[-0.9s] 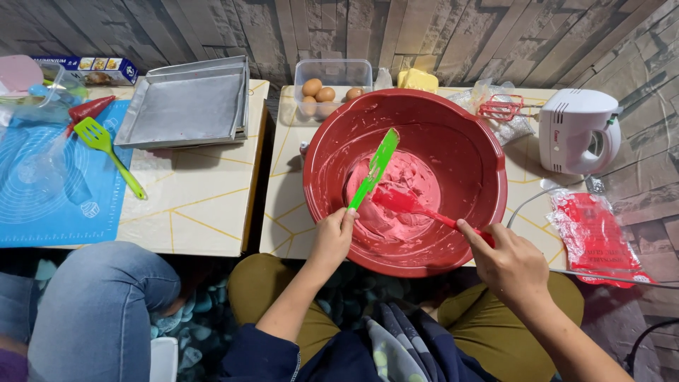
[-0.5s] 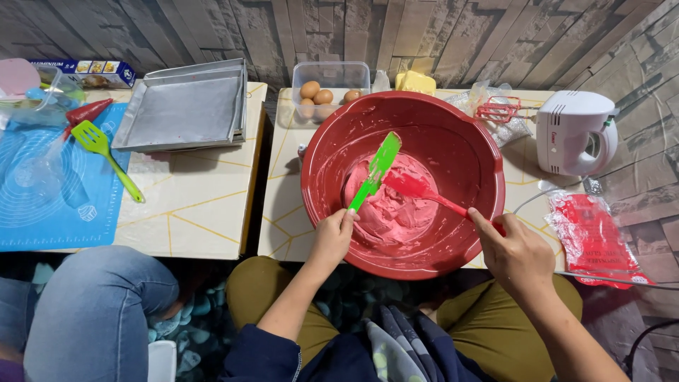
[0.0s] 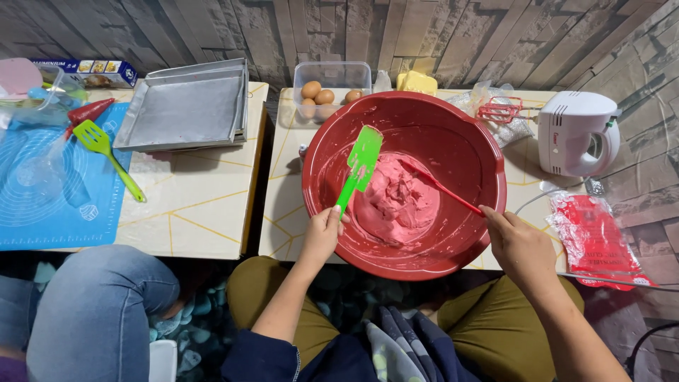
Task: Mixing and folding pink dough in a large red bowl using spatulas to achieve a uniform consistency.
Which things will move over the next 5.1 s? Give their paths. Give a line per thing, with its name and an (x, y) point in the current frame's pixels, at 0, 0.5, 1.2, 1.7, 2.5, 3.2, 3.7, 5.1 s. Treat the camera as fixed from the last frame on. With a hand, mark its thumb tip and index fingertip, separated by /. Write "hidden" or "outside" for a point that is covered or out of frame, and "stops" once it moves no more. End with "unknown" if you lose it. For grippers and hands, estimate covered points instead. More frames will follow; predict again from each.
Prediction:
green silicone spatula: (356, 175) (364, 181) (368, 176) (371, 182) (375, 178) (379, 194) (361, 178) (372, 185)
red silicone spatula: (442, 189) (431, 198) (429, 206) (449, 193) (418, 214) (441, 181) (413, 225) (420, 211)
left hand: (337, 207)/(347, 223) (344, 208)/(356, 228) (347, 211)/(354, 230) (345, 216)/(355, 236) (357, 224)/(360, 234) (356, 234)/(360, 252) (346, 222)/(353, 233) (353, 228)/(350, 241)
right hand: (490, 223)/(484, 207) (478, 234)/(471, 222) (481, 240)/(471, 230) (490, 235)/(484, 218) (457, 268)/(454, 242) (471, 234)/(470, 214) (454, 274)/(450, 249) (467, 256)/(461, 234)

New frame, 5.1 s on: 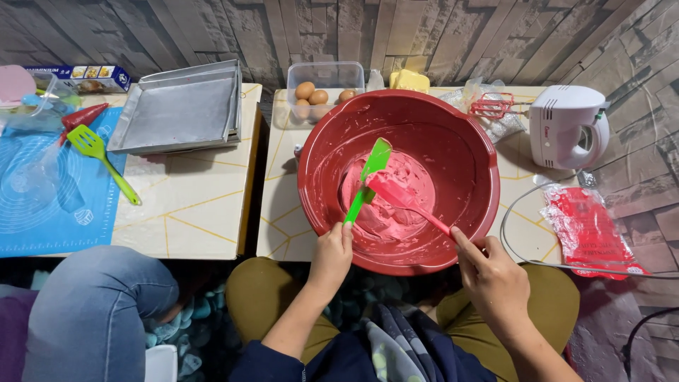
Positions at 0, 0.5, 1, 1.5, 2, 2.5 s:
green silicone spatula: (367, 183) (361, 183) (363, 186) (353, 180) (361, 183) (354, 179)
red silicone spatula: (415, 207) (438, 185) (437, 175) (437, 194) (414, 205) (450, 176)
left hand: (349, 226)/(347, 238) (342, 225)/(350, 241) (343, 226)/(344, 243) (339, 224)/(331, 214) (343, 227)/(336, 213) (337, 221)/(329, 210)
right hand: (462, 250)/(455, 228) (475, 237)/(471, 215) (474, 228)/(469, 206) (477, 242)/(471, 219) (466, 242)/(454, 224) (487, 228)/(483, 209)

